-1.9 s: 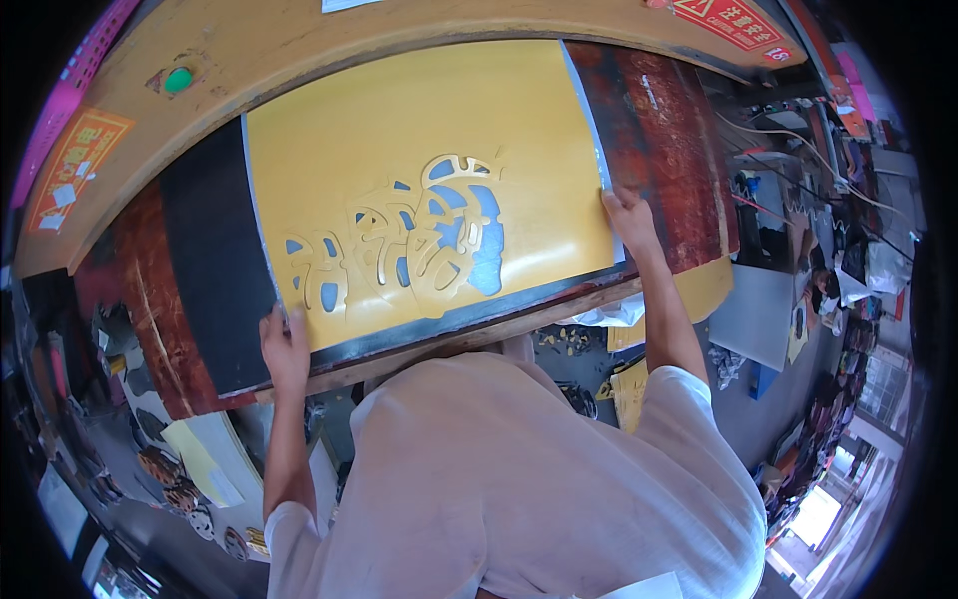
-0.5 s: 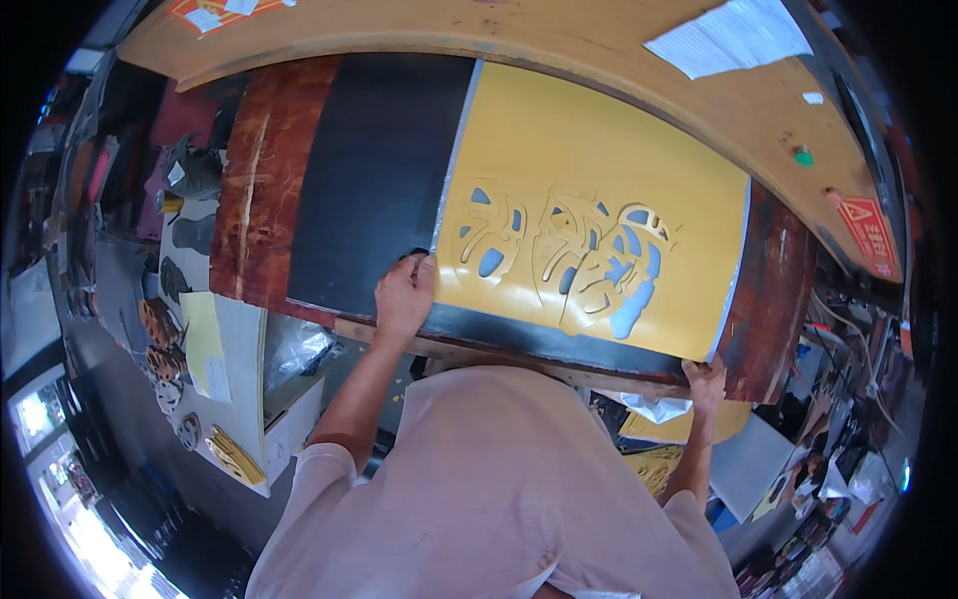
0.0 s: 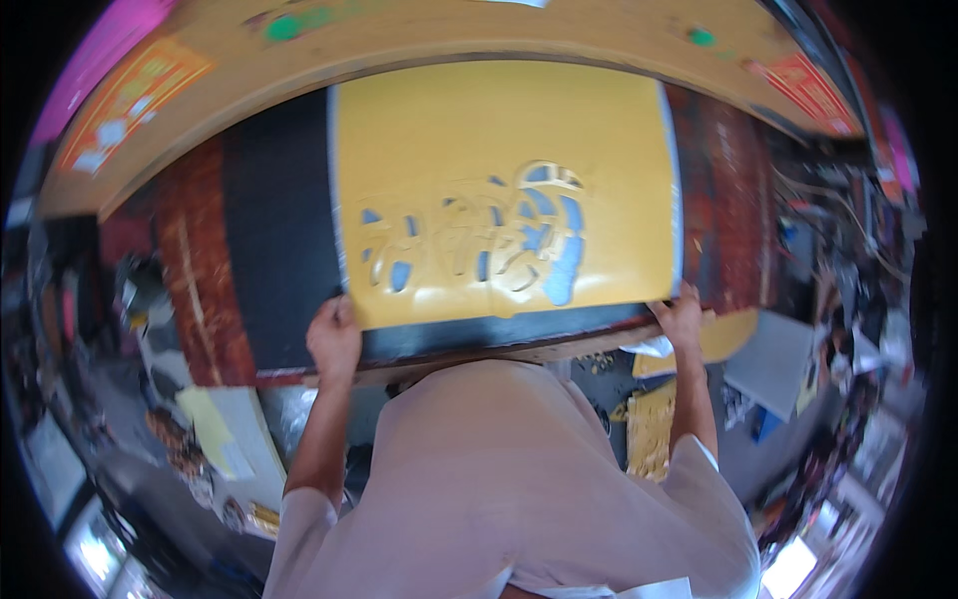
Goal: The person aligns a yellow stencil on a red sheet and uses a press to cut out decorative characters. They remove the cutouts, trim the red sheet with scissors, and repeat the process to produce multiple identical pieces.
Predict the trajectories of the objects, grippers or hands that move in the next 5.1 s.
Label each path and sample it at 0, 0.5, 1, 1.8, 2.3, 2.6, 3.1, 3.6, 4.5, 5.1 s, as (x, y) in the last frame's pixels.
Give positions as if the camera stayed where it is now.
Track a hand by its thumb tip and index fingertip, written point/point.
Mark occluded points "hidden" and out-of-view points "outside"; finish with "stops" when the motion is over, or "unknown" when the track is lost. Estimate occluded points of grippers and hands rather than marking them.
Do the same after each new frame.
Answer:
yellow sheet with cutouts: (506, 187) (506, 183) (507, 168) (487, 192) (450, 185) (446, 186) (473, 186) (495, 183) (500, 182) (491, 177)
left hand: (343, 300)/(343, 300) (330, 274)/(326, 274) (341, 271)/(338, 275) (296, 262)/(322, 265) (250, 229)/(272, 234) (253, 227)/(274, 234) (280, 251)/(299, 264) (269, 304)/(262, 302) (378, 317)/(355, 308) (354, 310)/(346, 301)
right hand: (652, 297)/(668, 282) (672, 291)/(670, 275) (660, 258)/(657, 269) (673, 275)/(667, 282) (652, 265)/(628, 265) (659, 253)/(631, 250) (652, 251)/(634, 258) (672, 248)/(667, 249) (641, 250)/(663, 242) (649, 230)/(652, 237)

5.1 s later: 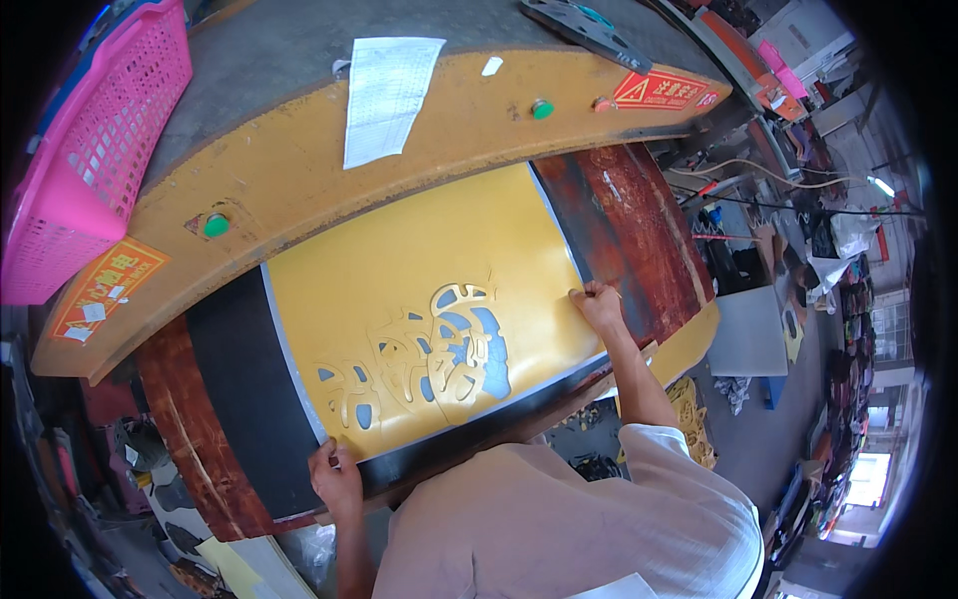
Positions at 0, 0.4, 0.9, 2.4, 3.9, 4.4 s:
yellow sheet with cutouts: (422, 299) (430, 296) (450, 281) stops
metal cutting die: (587, 30) (587, 30) (566, 20) (504, 215) hidden (475, 185)
wooden sliding press table: (629, 240) (629, 240) (617, 205) (632, 212) (614, 166) (612, 178)
left hand: (340, 448)/(331, 442) (381, 452)/(379, 453) (370, 347)/(369, 371) (370, 345)/(370, 364) (439, 223)/(433, 227) (455, 250)/(448, 252)
right hand: (572, 293)/(577, 298) (575, 278)/(579, 272) (570, 42)/(579, 19) (533, 224)/(533, 212) (538, 191)/(538, 192) (553, 214)/(553, 216)

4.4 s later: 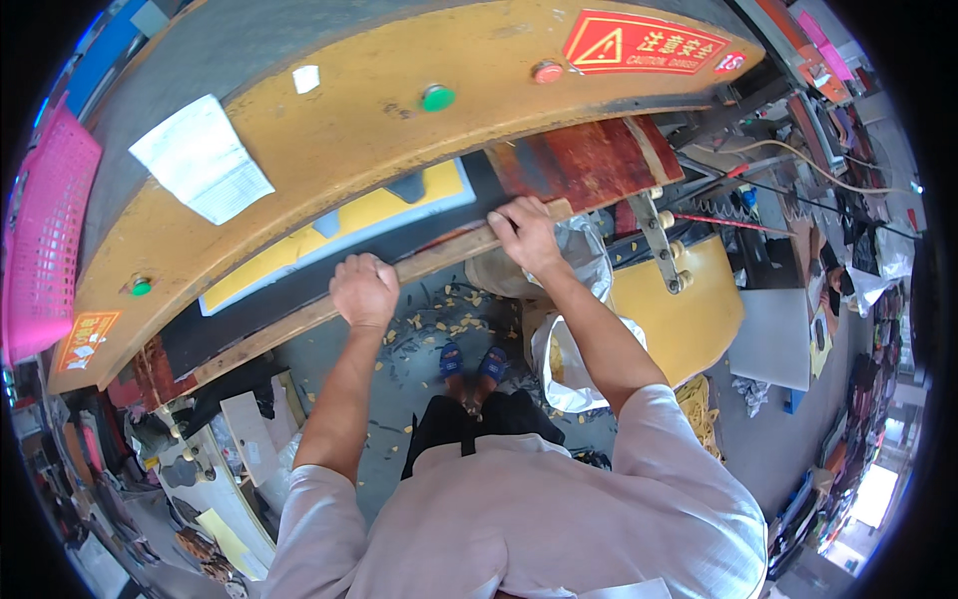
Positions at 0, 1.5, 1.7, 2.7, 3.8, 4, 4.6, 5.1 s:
yellow sheet with cutouts: (322, 237) (322, 237) (322, 237) (322, 237) (322, 237) (322, 237) (359, 306) (358, 313)
metal cutting die: (404, 187) (587, 268) (586, 291) stops
wooden sliding press table: (584, 165) (631, 241) stops
yellow cutout piece: hidden (461, 311) (461, 311) (454, 319) (468, 305) (462, 315) (469, 322) (458, 361)
left hand: (380, 264)/(375, 266) (429, 340)/(437, 335) (437, 324)/(449, 327) (431, 310)/(436, 308) (477, 327)/(467, 306) (463, 333)/(459, 314) (478, 354)/(481, 350) (457, 376)/(462, 366)
right hand: (495, 218)/(498, 218) (567, 302)/(579, 268) (525, 328)/(518, 305) (485, 390)/(481, 380) (515, 324)/(505, 304) (523, 309)/(524, 295) (502, 318)/(508, 316) (504, 304)/(511, 314)

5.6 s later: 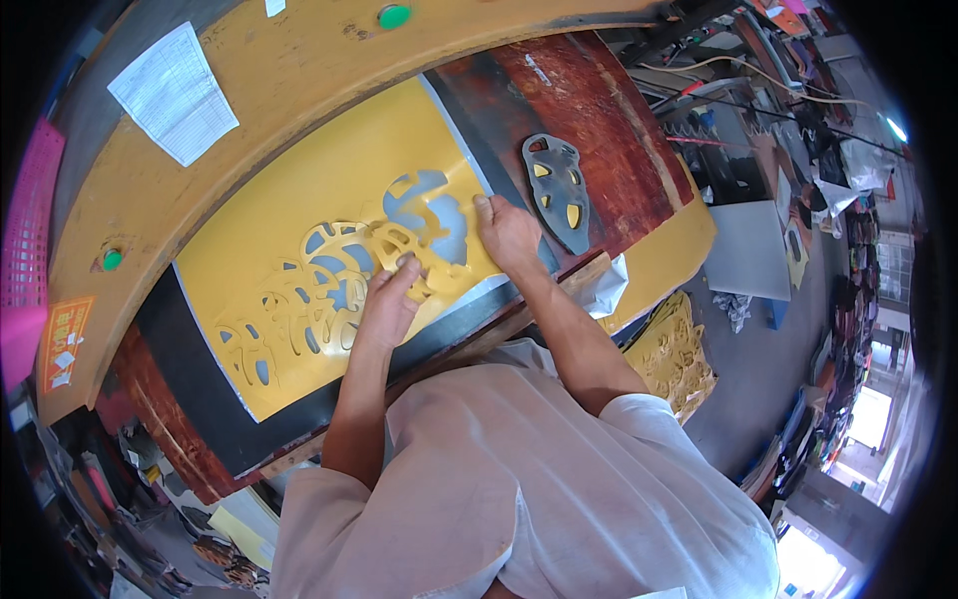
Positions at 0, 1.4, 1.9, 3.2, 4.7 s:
yellow sheet with cutouts: (337, 247) (347, 231) stops
left hand: (413, 262)/(419, 253) (441, 313)/(416, 263) (745, 493)/(670, 519) outside (740, 407)/(722, 444)
right hand: (479, 200)/(488, 215) (539, 277)/(542, 270) (527, 270)/(527, 268) (481, 457)/(479, 455) (557, 456)/(555, 455)

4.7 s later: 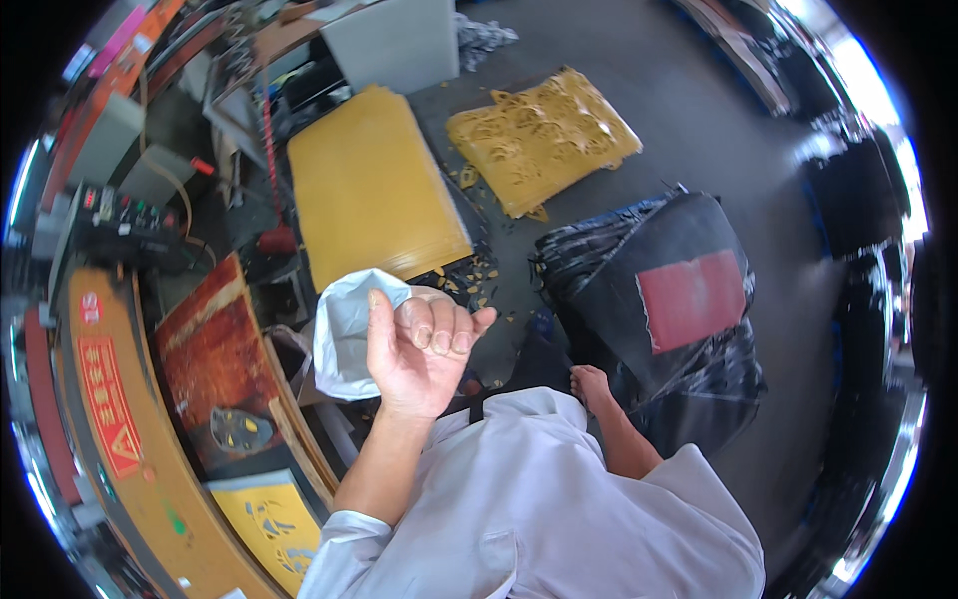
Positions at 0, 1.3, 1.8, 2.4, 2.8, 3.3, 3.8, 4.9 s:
red sheet: (692, 299) (683, 289) (565, 284) (567, 386) (528, 381) (347, 395) outside (360, 558)
left hand: (368, 289)/(416, 352) (522, 312)/(525, 331) (444, 293)/(485, 302) (472, 431)/(502, 435) (495, 414)/(499, 426) (377, 455)/(399, 451) outside (420, 567)/(416, 560)
right hand: (572, 368)/(570, 369) (651, 323)/(648, 326) (604, 339)/(589, 345) (589, 427)/(598, 415) (550, 399)/(542, 391) (323, 379)/(326, 363) unknown

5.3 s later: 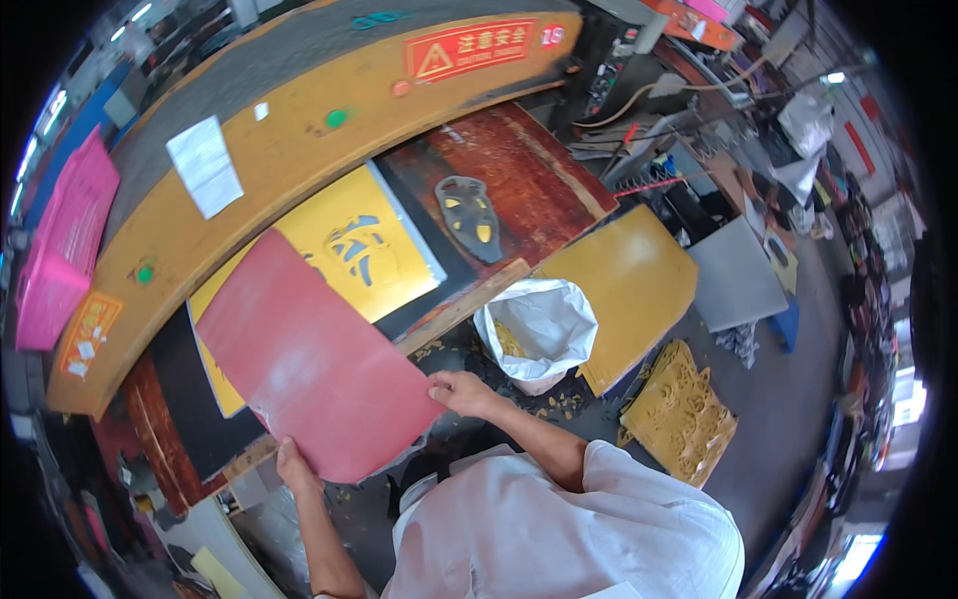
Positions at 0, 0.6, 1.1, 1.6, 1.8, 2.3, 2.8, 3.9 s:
red sheet: (314, 362) (304, 347) (293, 338) (293, 338) (293, 338) (293, 338) (293, 338) (287, 395)
teal-handled scissors: (374, 19) (374, 19) (374, 19) (361, 22) (350, 146) (370, 452) (444, 430) (456, 472)
left hand: (287, 436)/(293, 431) (299, 440)/(304, 450) (354, 461)/(348, 467) (360, 468)/(368, 471) (338, 422)/(348, 413) (353, 445)/(371, 439) (416, 423)/(431, 426) (376, 463)/(391, 462)
right hand: (434, 388)/(433, 383) (480, 258)/(474, 259) (386, 15)/(385, 12) (364, 20)/(367, 16) (351, 136)/(339, 143) (416, 443)/(405, 424) (439, 450)/(434, 412) (449, 491)/(439, 461)

